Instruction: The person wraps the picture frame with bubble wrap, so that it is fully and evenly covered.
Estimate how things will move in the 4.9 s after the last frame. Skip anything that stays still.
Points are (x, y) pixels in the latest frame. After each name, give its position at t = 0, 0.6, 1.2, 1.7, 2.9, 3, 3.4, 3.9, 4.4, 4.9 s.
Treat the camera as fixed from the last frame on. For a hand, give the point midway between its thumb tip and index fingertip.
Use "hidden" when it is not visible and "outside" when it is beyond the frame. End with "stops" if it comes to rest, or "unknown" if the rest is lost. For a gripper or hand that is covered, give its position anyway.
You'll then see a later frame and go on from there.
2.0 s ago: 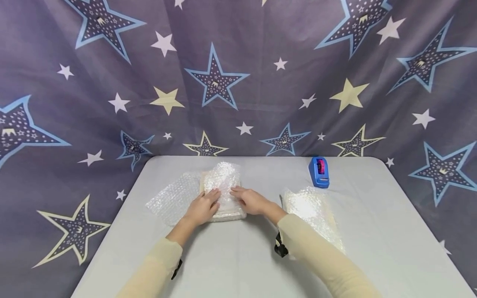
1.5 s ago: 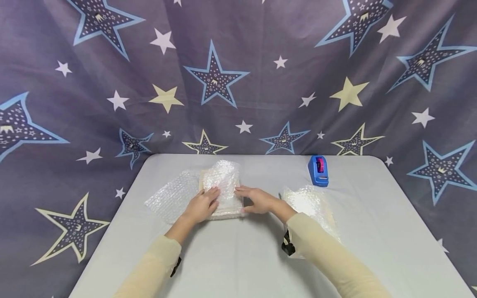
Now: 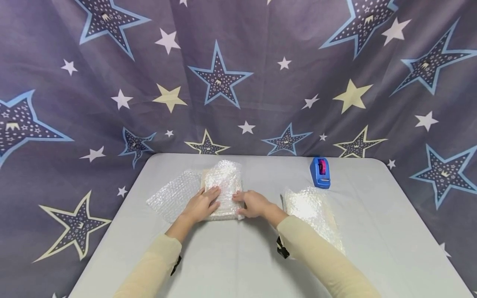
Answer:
clear bubble wrap sheet: (203, 192) (204, 192) (204, 192) (203, 192) (202, 193) (202, 194) (203, 193) (212, 190) (221, 189) (222, 190)
left hand: (215, 195) (216, 196) (215, 195) (191, 189) (153, 196) (152, 195) (154, 190) (176, 173) (216, 179) (218, 185)

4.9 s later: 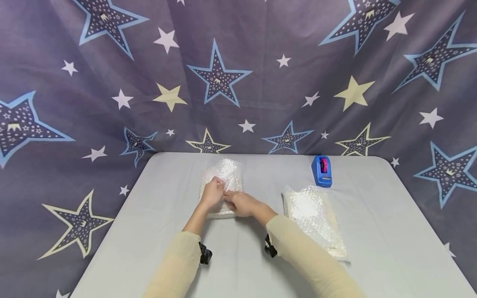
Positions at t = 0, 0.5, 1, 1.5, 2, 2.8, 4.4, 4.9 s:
left hand: (219, 184) (225, 187) (226, 193) (223, 203) (225, 207) (226, 209) unknown
right hand: (223, 203) (237, 188) (233, 199) (233, 200) (234, 196) (289, 171) (325, 175) (320, 172)

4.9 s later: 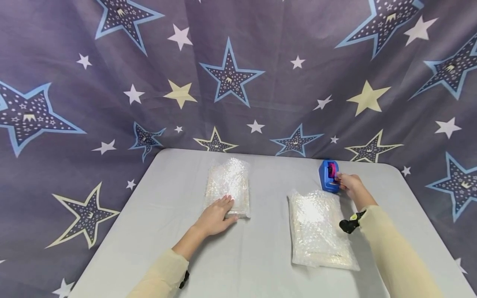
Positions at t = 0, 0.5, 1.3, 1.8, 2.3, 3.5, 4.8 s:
right hand: (327, 176) (329, 176) (331, 173) (335, 171) (338, 175) (332, 180) (331, 183)

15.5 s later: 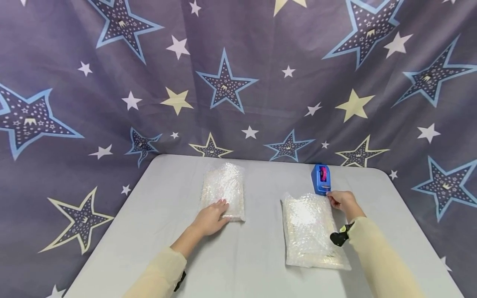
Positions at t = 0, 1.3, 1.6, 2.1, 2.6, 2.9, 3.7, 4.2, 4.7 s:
strip of clear tape: (326, 194) (329, 200) (332, 194) (299, 172) (267, 165) (251, 166) (225, 184) stops
right hand: (322, 195) (326, 201) (325, 192) (295, 176) (264, 167) (249, 169) (221, 186) stops

